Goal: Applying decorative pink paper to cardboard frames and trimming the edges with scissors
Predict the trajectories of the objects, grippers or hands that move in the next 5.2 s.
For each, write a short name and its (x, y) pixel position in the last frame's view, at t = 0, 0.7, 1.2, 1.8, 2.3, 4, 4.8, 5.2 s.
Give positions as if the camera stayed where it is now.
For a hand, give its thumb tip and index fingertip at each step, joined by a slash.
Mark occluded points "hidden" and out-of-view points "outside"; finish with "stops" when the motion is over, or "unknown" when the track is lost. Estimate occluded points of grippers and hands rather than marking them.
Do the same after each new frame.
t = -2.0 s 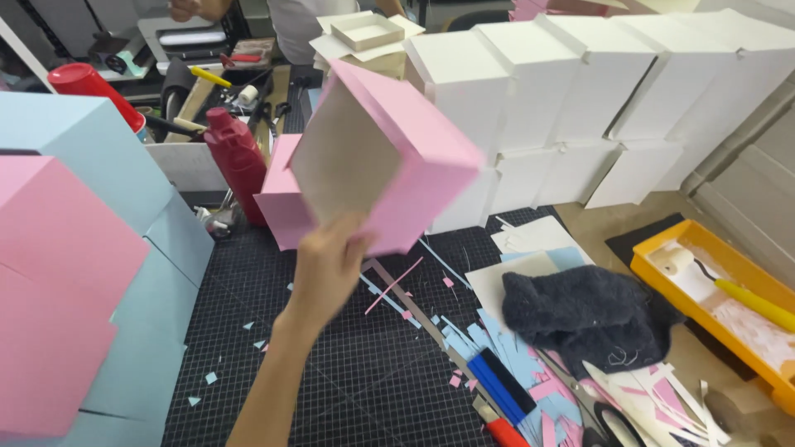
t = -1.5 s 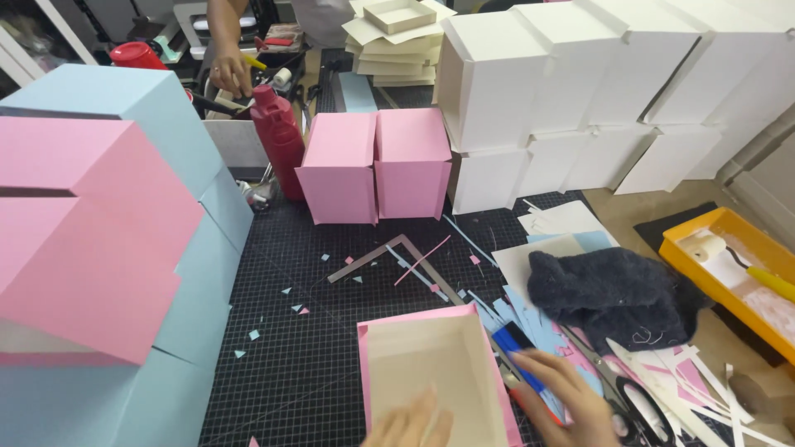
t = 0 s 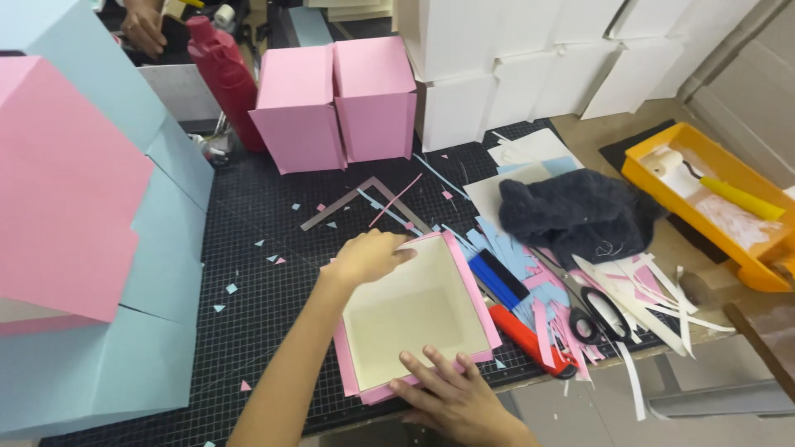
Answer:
pink paper-covered cardboard box: (412, 315) (398, 344) (394, 347) (392, 350) (399, 348) (399, 348) (417, 289) (424, 266)
black-handled scissors: (584, 302) (576, 305) (472, 314) (460, 301) (597, 293) (592, 279) (597, 290) (597, 290)
yellow glue tray: (713, 202) (713, 202) (713, 202) (713, 202) (713, 202) (713, 202) (706, 200) (675, 205)
left hand: (412, 252)/(405, 248) (380, 278)/(373, 226) (381, 272)/(370, 233) (380, 271)/(369, 232) (329, 291)/(360, 264) (416, 295)/(400, 273) (485, 248)/(459, 227) (438, 310)/(427, 285)
right hand: (405, 416)/(393, 381) (577, 332)/(592, 299) (485, 359)/(472, 319) (478, 342)/(464, 311) (606, 322)/(602, 304) (595, 284)/(601, 262) (705, 296)/(717, 281) (587, 303)/(637, 265)

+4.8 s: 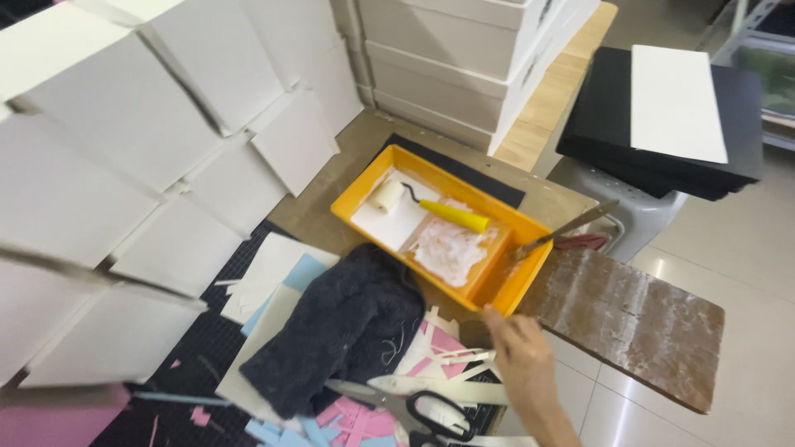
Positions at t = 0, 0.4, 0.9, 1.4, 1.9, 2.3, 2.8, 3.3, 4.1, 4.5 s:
black-handled scissors: (407, 407) (407, 407) (407, 407) (420, 377) outside outside outside outside outside (424, 376)
left hand: (310, 396)/(265, 405) outside outside outside outside outside outside outside outside outside
right hand: (504, 320)/(502, 300) outside/(418, 385) outside (456, 406)/(431, 368) outside outside outside outside outside (454, 403)/(437, 378)

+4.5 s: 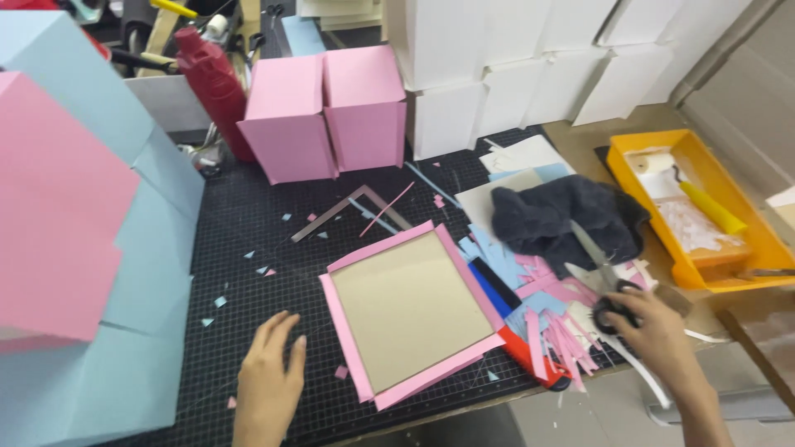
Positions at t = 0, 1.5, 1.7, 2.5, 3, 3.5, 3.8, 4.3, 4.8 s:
pink paper-covered cardboard box: (412, 313) (412, 313) (412, 313) (413, 303) stops
wooden glue brush: (768, 272) (708, 187) (747, 211) (790, 266) (524, 383) (498, 378) (526, 344) (571, 306) (576, 299)
right hand: (611, 315)/(608, 293) (693, 181)/(686, 190) (726, 203)/(719, 221) (744, 249)/(738, 265) (490, 379)/(492, 380) (472, 363)/(474, 363) (495, 332)/(495, 340) (525, 303)/(525, 314) (534, 295)/(529, 305)

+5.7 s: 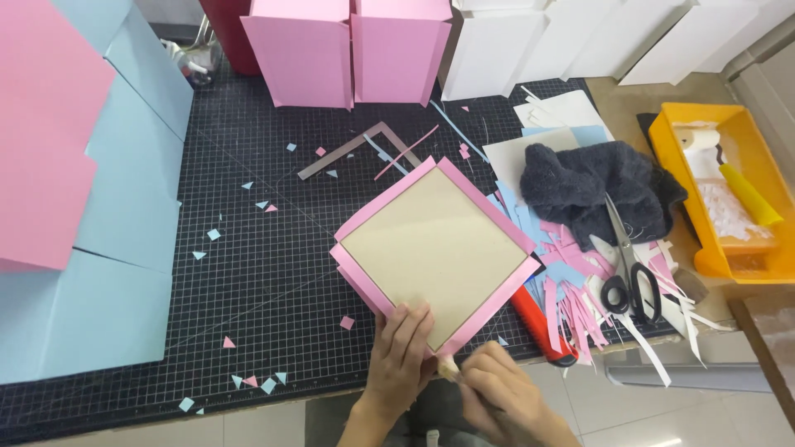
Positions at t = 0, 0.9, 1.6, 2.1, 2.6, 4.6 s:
wooden glue brush: (491, 407) (617, 297) (618, 288) (619, 285) (572, 327) (553, 392)
left hand: (446, 358)/(430, 320) (432, 357)/(422, 323) (434, 353)/(421, 322) (437, 350)/(423, 322) (445, 349)/(430, 314) (448, 377)/(434, 354)
right hand: (468, 382)/(469, 383) (575, 273)/(563, 281) (575, 270)/(573, 280) (572, 270)/(567, 279) (521, 296)/(515, 311) (527, 371)/(517, 373)

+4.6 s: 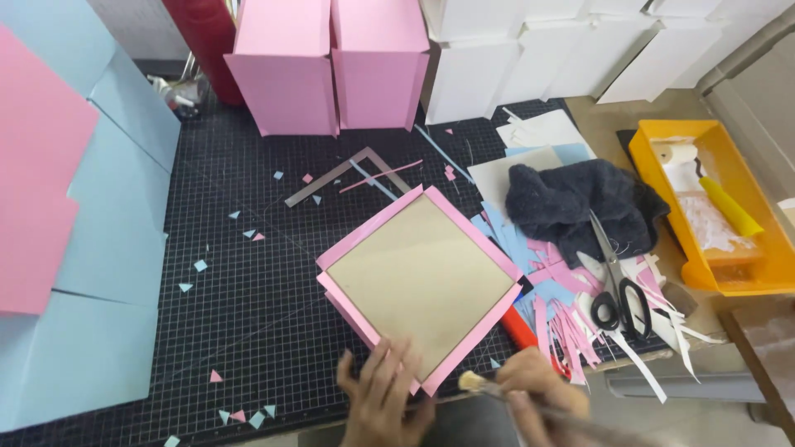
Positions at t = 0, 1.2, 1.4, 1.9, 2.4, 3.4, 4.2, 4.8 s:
pink paper-covered cardboard box: (420, 286) (403, 289) (405, 293) (411, 287) (409, 283) (417, 284) (429, 285) (419, 285)
wooden glue brush: (540, 410) (591, 345) (593, 332) (499, 408) (455, 416) (503, 379) (596, 299) (611, 326)
left hand: (438, 397)/(423, 374) (416, 383)/(405, 358) (414, 383)/(404, 358) (423, 387)/(407, 357) (420, 385)/(406, 351) (421, 383)/(409, 350) (416, 392)/(401, 359) (405, 383)/(393, 356)
right hand: (514, 389)/(504, 391) (541, 312)/(532, 319) (548, 306)/(541, 312) (472, 370)/(468, 377) (442, 414)/(451, 415) (491, 356)/(488, 355) (557, 282)/(540, 294) (566, 303)/(558, 309)

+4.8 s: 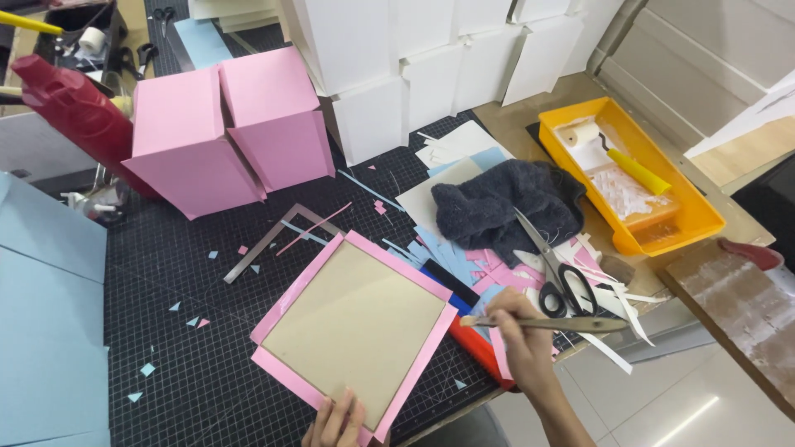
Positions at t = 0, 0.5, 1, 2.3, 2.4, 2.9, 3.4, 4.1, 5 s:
pink paper-covered cardboard box: (353, 333) (347, 333) (315, 340) (305, 362) stops
wooden glue brush: (543, 323) (679, 227) (658, 243) stops
blue squeegee with black edge: (450, 287) (450, 287) (439, 279) (384, 375) (380, 342) (365, 254) (331, 260) (341, 334) (371, 388)
left hand: (376, 430)/(358, 406) (333, 418)/(344, 402) (337, 417)/(347, 401) (345, 283)/(340, 253) (346, 285)/(341, 253) (349, 291)/(312, 274) (367, 316)/(309, 278) (322, 306)/(287, 276) (328, 231)/(313, 227)
right hand: (500, 310)/(493, 318) (686, 243)/(672, 216) (439, 298)/(443, 264) (402, 371)/(384, 335) (399, 342)/(382, 309) (370, 252)/(367, 220) (342, 266)/(333, 235) (366, 327)/(347, 302) (406, 370)/(383, 356)

